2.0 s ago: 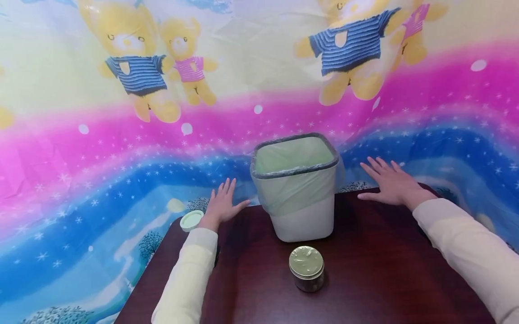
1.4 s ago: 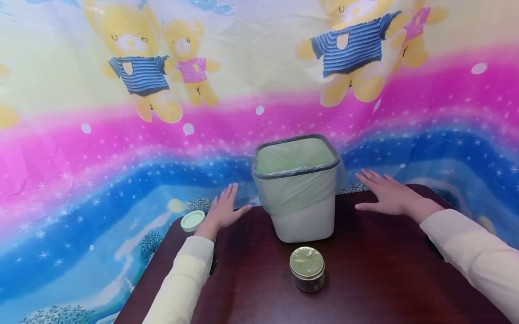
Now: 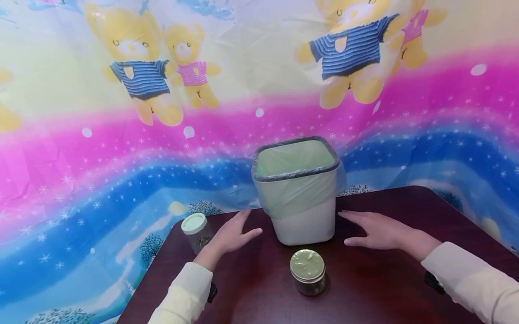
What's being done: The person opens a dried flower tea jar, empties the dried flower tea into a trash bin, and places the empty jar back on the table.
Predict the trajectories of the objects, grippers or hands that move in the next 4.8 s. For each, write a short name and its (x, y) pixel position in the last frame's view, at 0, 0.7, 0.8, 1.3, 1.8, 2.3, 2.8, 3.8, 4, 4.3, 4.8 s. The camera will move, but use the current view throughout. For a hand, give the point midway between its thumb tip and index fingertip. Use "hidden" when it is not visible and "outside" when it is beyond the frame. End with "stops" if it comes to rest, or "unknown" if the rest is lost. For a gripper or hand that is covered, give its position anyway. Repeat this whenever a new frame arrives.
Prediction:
left hand: (258, 218) (277, 243) (280, 246) (295, 258) (304, 265) (308, 271) (310, 276) stops
right hand: (346, 227) (333, 244) (332, 247) (328, 264) (320, 269) (316, 270) stops

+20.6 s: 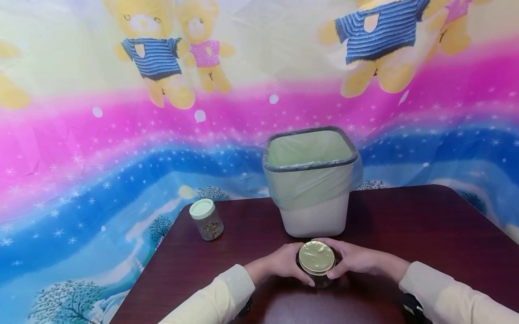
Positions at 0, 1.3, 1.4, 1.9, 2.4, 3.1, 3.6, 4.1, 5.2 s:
gold metal jar lid: (316, 257) (316, 257) (316, 257) (316, 257) (316, 256) (316, 256) (317, 256) (317, 246) (349, 240)
right hand: (322, 258) (322, 262) (322, 262) (322, 260) (324, 259) (322, 262) (321, 261) (323, 251) (355, 243)

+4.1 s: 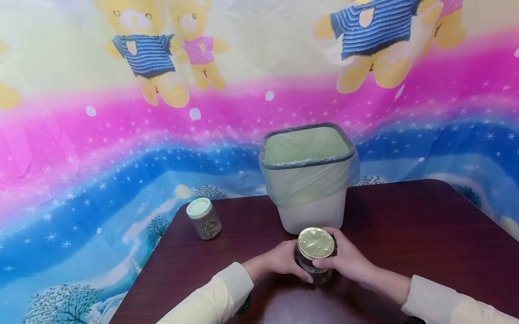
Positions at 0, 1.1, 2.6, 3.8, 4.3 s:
gold metal jar lid: (315, 243) (347, 236) (342, 247) stops
right hand: (321, 248) (353, 238) (349, 256) (356, 205) (367, 163)

